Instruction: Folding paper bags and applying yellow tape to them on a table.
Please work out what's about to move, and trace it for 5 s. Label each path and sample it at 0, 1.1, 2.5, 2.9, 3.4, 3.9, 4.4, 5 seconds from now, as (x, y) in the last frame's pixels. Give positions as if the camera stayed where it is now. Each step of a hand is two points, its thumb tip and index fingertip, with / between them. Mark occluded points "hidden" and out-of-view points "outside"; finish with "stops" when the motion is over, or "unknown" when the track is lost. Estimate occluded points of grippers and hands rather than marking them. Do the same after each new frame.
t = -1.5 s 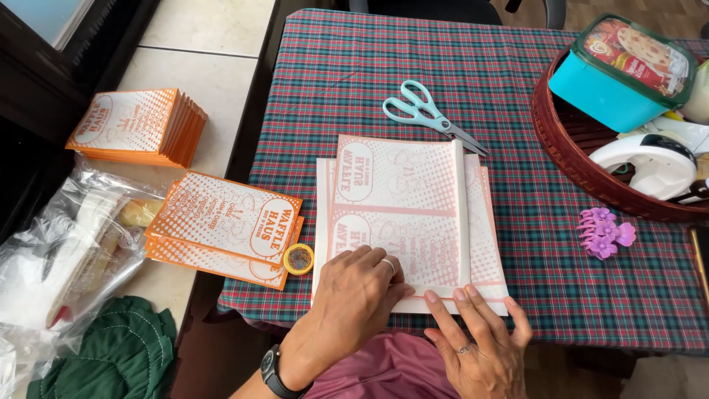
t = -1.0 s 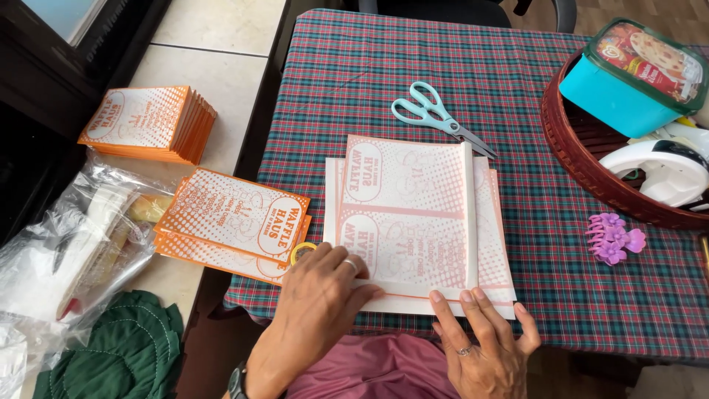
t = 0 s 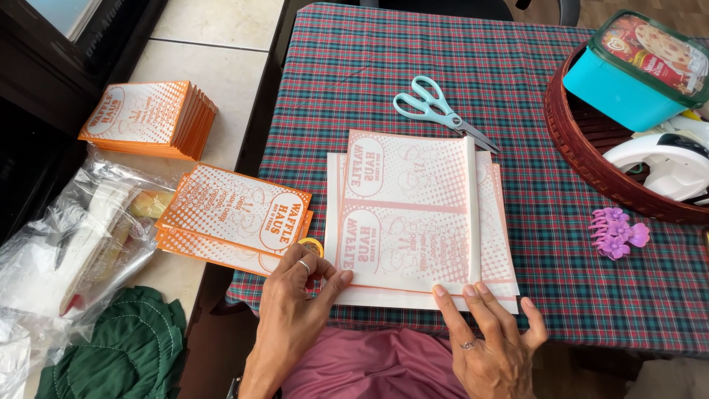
left hand: (348, 274)/(331, 286) (349, 274)/(338, 273) (362, 308)/(371, 284) (371, 321)/(399, 287) (393, 277)/(377, 284) (332, 279)/(345, 269) (454, 346)/(470, 327) (305, 260)/(316, 238)
right hand: (457, 309)/(439, 292) (451, 308)/(438, 292) (459, 316)/(442, 291) (456, 320)/(427, 297) (454, 318)/(428, 295) (448, 313)/(430, 295) (440, 314)/(438, 298) (445, 308)/(432, 294)

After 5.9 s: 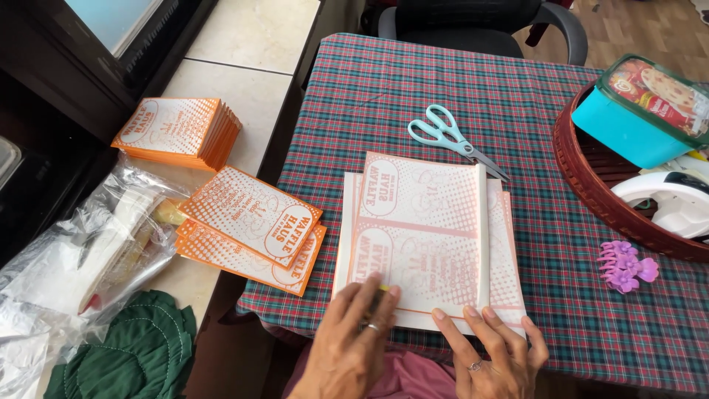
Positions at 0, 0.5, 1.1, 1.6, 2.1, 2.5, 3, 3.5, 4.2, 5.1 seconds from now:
orange and white Waffle Haus paper bag: (421, 231) (428, 233) (419, 232) (419, 233) (418, 232) (419, 232) (417, 236) (419, 232) (419, 251) (411, 278)
small yellow tape roll: (379, 295) (393, 244) (436, 304) (326, 276) hidden hidden hidden (475, 324) (542, 324) (488, 274)
left hand: (392, 317)/(395, 291) (407, 251)/(410, 200) (446, 329)/(446, 309) (337, 294)/(333, 273) (330, 292)/(340, 271) (408, 332)/(421, 307) (453, 344)/(468, 312) (441, 334)/(424, 308) (460, 357)/(437, 330) (474, 366)/(476, 363)
right hand: (465, 336)/(441, 316) (456, 335)/(440, 316) (449, 340)/(447, 324) (468, 329)/(450, 317) (484, 332)/(468, 318) (495, 332)/(473, 320) (474, 361)/(463, 326) (467, 328)/(478, 317) (527, 318)/(544, 308) (475, 285)/(484, 261)

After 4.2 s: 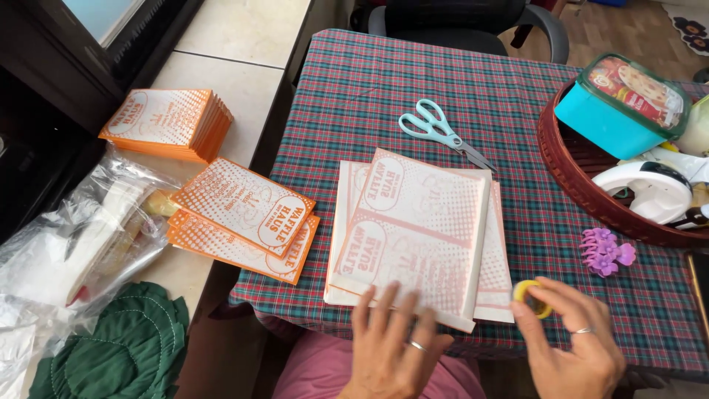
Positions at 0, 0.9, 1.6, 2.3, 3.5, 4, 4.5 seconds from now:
orange and white Waffle Haus paper bag: (413, 237) (405, 265) (389, 314) (411, 338) (406, 335) (406, 336) (413, 348)
small yellow tape roll: (532, 299) (480, 254) (480, 198) stops
left hand: (453, 338)/(431, 312) (467, 347)/(469, 344) (449, 373)/(452, 388) (445, 308)/(446, 269) (418, 308)/(410, 293) (416, 310)/(408, 297) (417, 321)/(408, 318)
right hand: (516, 298)/(533, 288) (467, 269)/(475, 246) (480, 291)/(466, 298) (455, 333)/(445, 310) (465, 348)/(463, 341) (463, 349)/(459, 344) (466, 365)/(473, 343)

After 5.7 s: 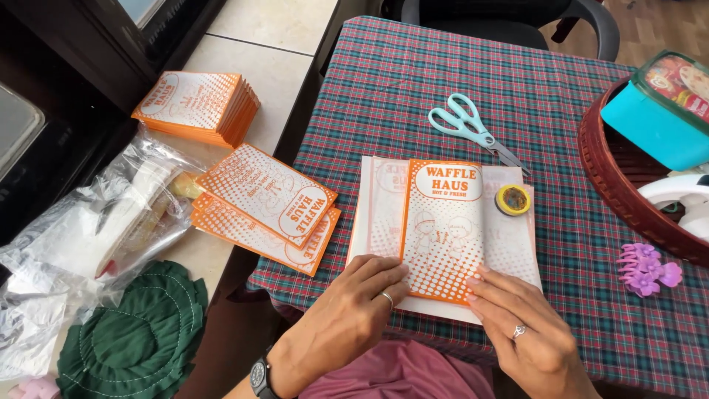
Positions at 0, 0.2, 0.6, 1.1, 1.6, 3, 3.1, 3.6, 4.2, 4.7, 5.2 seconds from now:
left hand: (395, 296)/(408, 288) (396, 295)/(407, 285) (403, 292)/(409, 288) (405, 291)/(406, 290) (411, 290)/(407, 287) (407, 289)/(395, 299) (410, 288)/(396, 299) (408, 293)/(394, 313) (407, 292)/(395, 310) stops

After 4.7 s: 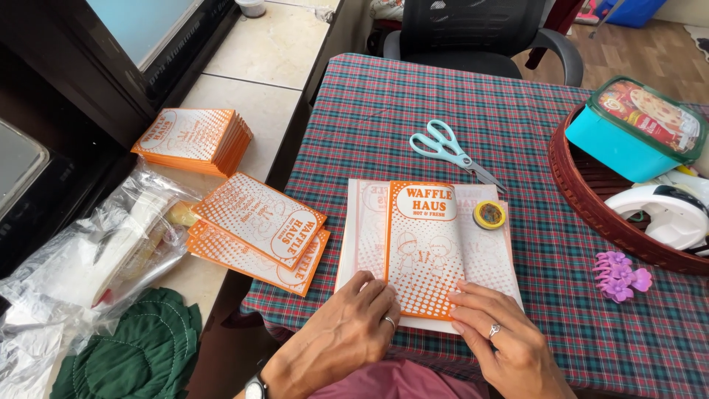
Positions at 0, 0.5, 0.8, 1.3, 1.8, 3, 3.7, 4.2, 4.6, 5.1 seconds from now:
small yellow tape roll: (489, 215) (489, 215) (489, 215) (489, 215) (489, 215) (489, 215) (489, 215) (449, 281) (514, 310) (500, 299)
left hand: (391, 307)/(382, 320) (393, 309)/(382, 321) (390, 308)/(379, 320) (381, 301)/(388, 307) (396, 306)/(389, 309) (394, 312)/(384, 318) (394, 294)/(392, 301) (391, 297)/(398, 293) (390, 296)/(393, 296) (386, 308)/(425, 301)
right hand: (454, 323)/(449, 312) (453, 322)/(448, 311) (453, 320)/(448, 310) (452, 320)/(450, 314) (453, 318)/(451, 312) (448, 314)/(447, 302) (487, 252)/(494, 243) (444, 301)/(445, 279) (501, 318)/(507, 298) (486, 304)/(501, 284)

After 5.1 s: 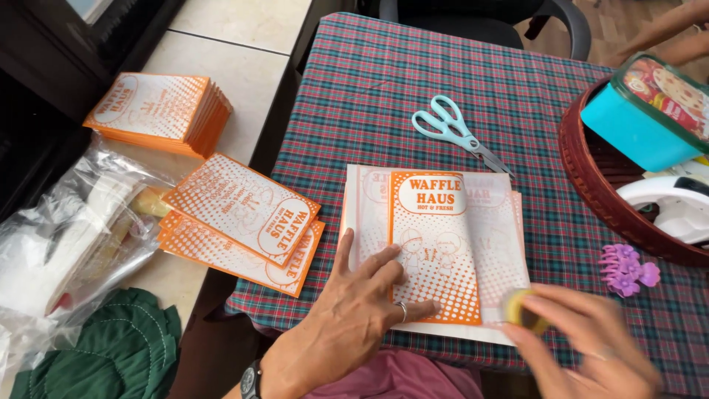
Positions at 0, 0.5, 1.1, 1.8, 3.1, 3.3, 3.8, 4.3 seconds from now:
orange and white Waffle Haus paper bag: (432, 246) (434, 251) (432, 252) (434, 253) (437, 256) (437, 263) (258, 188) (248, 211)
small yellow tape roll: (523, 311) (474, 275) (461, 297) (483, 322) (556, 322) (587, 301) (573, 300) (574, 296)
left hand: (392, 314)/(437, 308) (409, 324)/(445, 316) (397, 306)/(421, 260) (392, 306)/(412, 277) (391, 318)/(417, 304) (428, 353)/(419, 317) (170, 204)/(151, 179) (246, 222)/(229, 205)
right hand: (507, 315)/(526, 295) (458, 295)/(465, 270) (451, 317)/(450, 296) (466, 339)/(476, 318) (538, 329)/(548, 310) (576, 297)/(595, 289) (560, 297)/(578, 289) (562, 299)/(590, 302)

